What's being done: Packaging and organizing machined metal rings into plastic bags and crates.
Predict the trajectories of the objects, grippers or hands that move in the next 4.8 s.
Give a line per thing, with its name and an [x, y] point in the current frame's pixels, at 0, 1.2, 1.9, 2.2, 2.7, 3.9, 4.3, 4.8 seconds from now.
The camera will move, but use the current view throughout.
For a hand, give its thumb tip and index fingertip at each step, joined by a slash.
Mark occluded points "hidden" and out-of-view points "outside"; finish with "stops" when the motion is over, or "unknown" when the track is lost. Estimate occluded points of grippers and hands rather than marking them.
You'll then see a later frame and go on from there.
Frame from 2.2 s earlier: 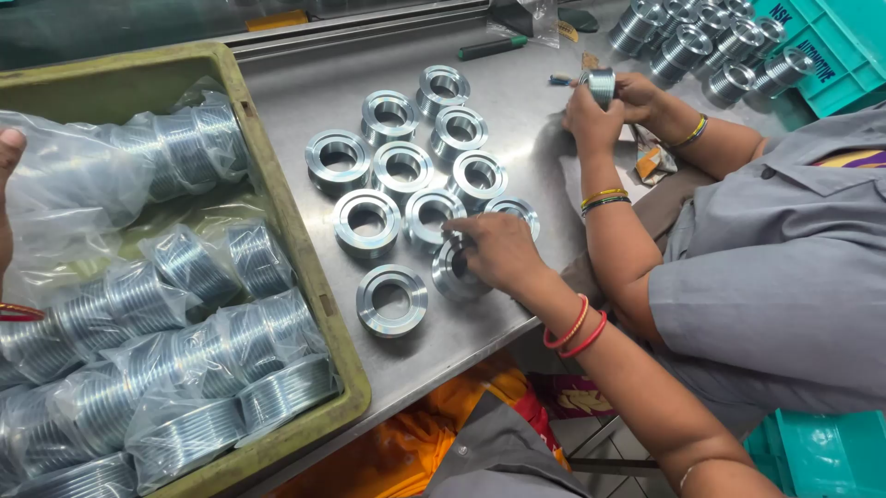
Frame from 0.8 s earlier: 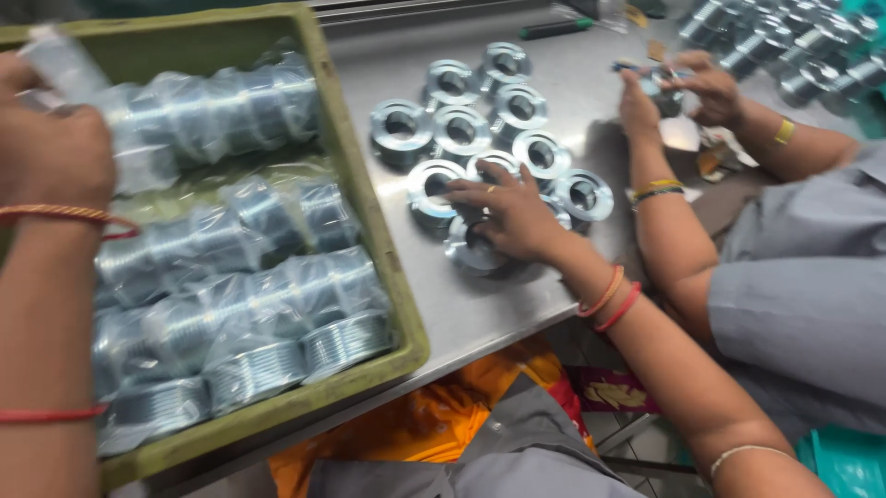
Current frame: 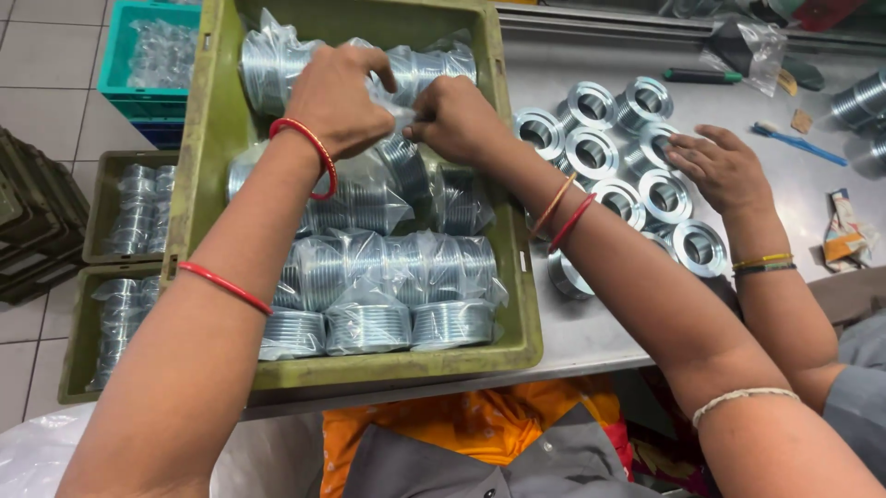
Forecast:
machined metal ring: [401, 163] [427, 102] [475, 82] [667, 90] [703, 153] [680, 143] [642, 148] [642, 148]
machined metal ring: [464, 202] [464, 202] [464, 202] [464, 202] [464, 202] [464, 202] [464, 202] [446, 184]
bunch of small clear plastic wrappers: [367, 155] [372, 141] [342, 107] [357, 108] [367, 115] [363, 112] [360, 120] [392, 152]
left hand: [384, 112]/[386, 83] [408, 87]/[404, 81] [303, 75]/[284, 69] [312, 88]/[302, 85] [335, 87]/[321, 87] [345, 75]/[335, 44] [377, 72]/[344, 46] [407, 128]/[433, 101]
right hand: [409, 144]/[418, 133] [418, 59]/[419, 44] [473, 82]/[501, 26] [665, 84]/[691, 46] [713, 136]/[736, 139] [697, 139]/[716, 148] [616, 102]/[630, 91] [479, 188]/[477, 174]

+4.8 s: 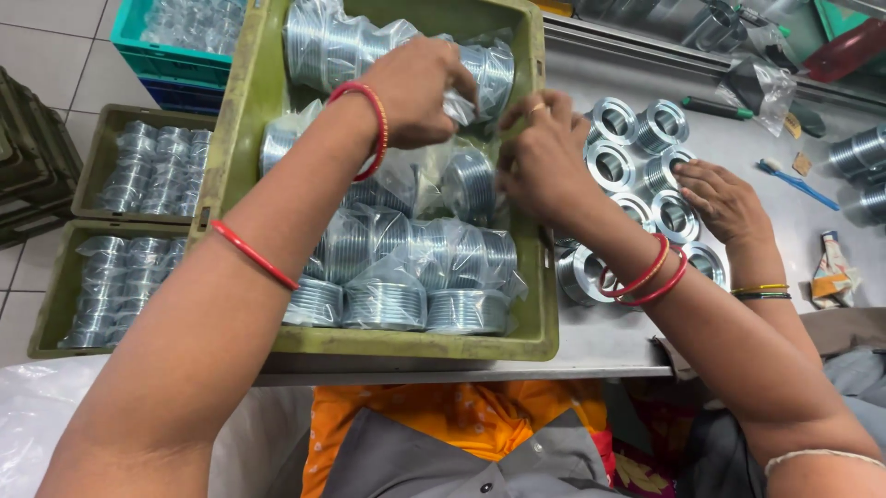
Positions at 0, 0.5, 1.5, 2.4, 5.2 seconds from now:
machined metal ring: [471, 184] [458, 162] [447, 117] [699, 153] hidden
bunch of small clear plastic wrappers: [422, 145] [419, 170] [388, 142] [394, 113] hidden
left hand: [441, 123]/[470, 100] [464, 135]/[457, 110] [444, 74]/[424, 93] [373, 74]/[370, 34] [160, 475]/[98, 459]
right hand: [502, 192]/[501, 177] [490, 128]/[500, 100] [483, 96]/[481, 78] [716, 130]/[726, 122] unknown

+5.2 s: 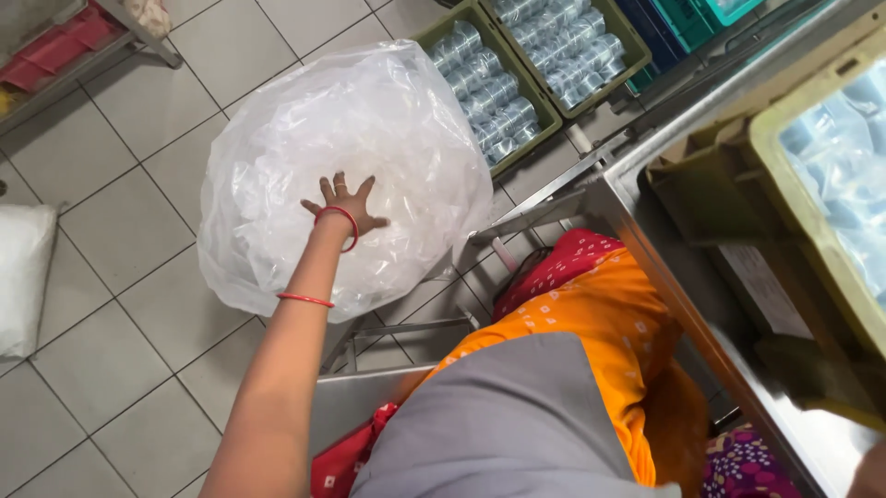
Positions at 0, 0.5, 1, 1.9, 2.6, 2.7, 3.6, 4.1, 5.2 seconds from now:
large clear bag of plastic wrappers: [346, 180] [346, 180] [346, 180] [370, 194] [350, 196] [319, 206] outside outside outside
left hand: [389, 227]/[370, 178] [307, 226]/[271, 199] [242, 320]/[218, 303] [249, 243]/[232, 248] [200, 281]/[210, 289] [159, 309]/[170, 310] outside outside outside

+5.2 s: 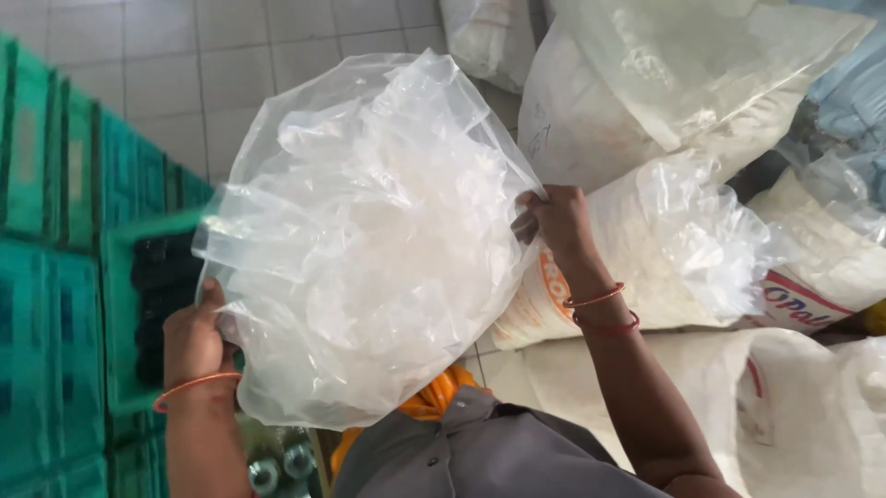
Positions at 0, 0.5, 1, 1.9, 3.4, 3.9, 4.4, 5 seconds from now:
large clear bag of plastic wrappers: [367, 238] [415, 113] [440, 21] [476, 36] [464, 37] [464, 37] [464, 37] hidden
white woven sack with green print: [706, 62] [706, 62] [706, 62] [706, 62] outside [683, 265] outside outside
left hand: [214, 277]/[235, 298] [284, 52]/[295, 86] outside outside outside [489, 67]/[481, 64] [502, 228]/[499, 210] outside
right hand: [529, 195]/[523, 200] [546, 88]/[539, 89] [546, 9]/[543, 20] [551, 49]/[550, 51] outside outside outside outside

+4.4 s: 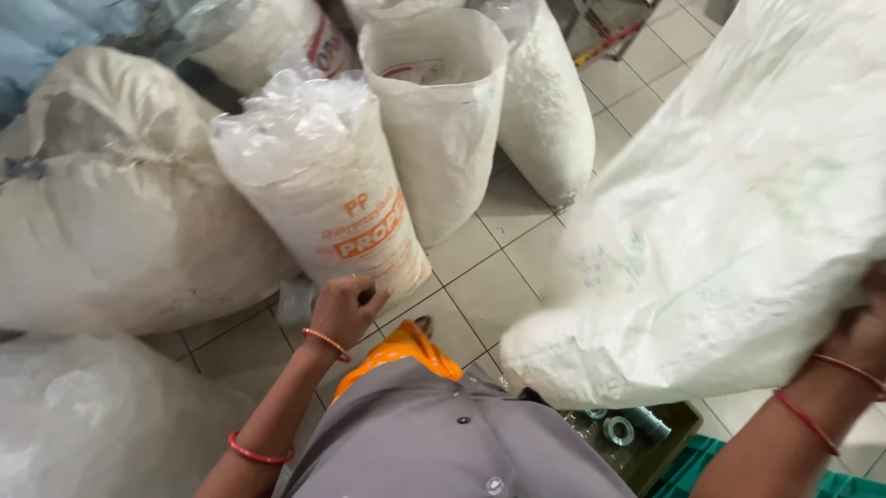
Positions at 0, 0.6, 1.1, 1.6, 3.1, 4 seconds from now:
white woven sack with green print: [720, 235] [678, 226] [682, 169] [732, 119] outside outside
left hand: [389, 292]/[369, 302] [575, 131]/[560, 157] [638, 53]/[621, 96] [786, 44]/[790, 27] outside outside
right hand: outside [718, 259]/[723, 264] [779, 214]/[770, 209] outside outside outside

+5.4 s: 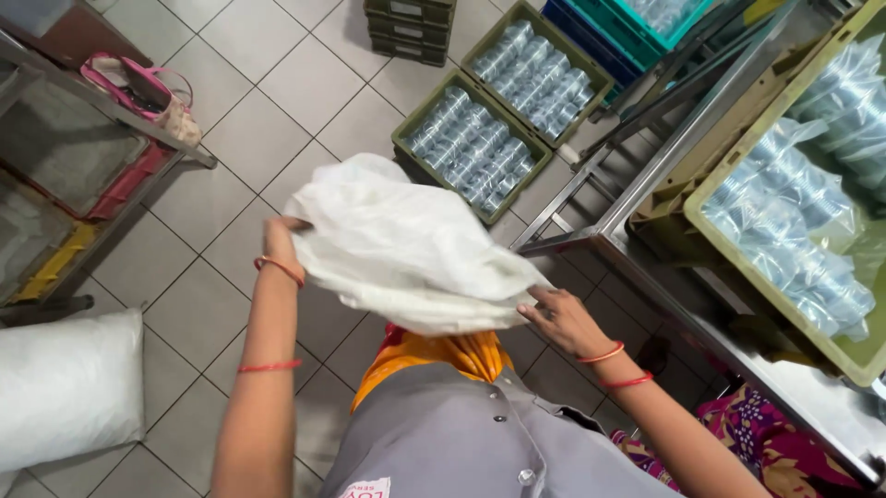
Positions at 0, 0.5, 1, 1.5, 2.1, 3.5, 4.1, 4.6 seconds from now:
white woven sack with green print: [408, 249] [422, 278] [397, 279] [395, 262] [439, 269] [456, 221] [462, 207] [657, 242]
left hand: [293, 219]/[310, 221] [355, 270]/[357, 259] [298, 279]/[324, 290] [251, 225]/[281, 229] [317, 250]/[314, 274] [375, 235]/[367, 238] [428, 209]/[416, 195] [820, 224]/[873, 229]
right hand: [523, 309]/[525, 290] [523, 208]/[520, 216] [500, 203]/[508, 166] [426, 330]/[418, 308] [437, 266]/[434, 232] [535, 335]/[544, 315] [636, 331]/[638, 319] [842, 347]/[850, 336]

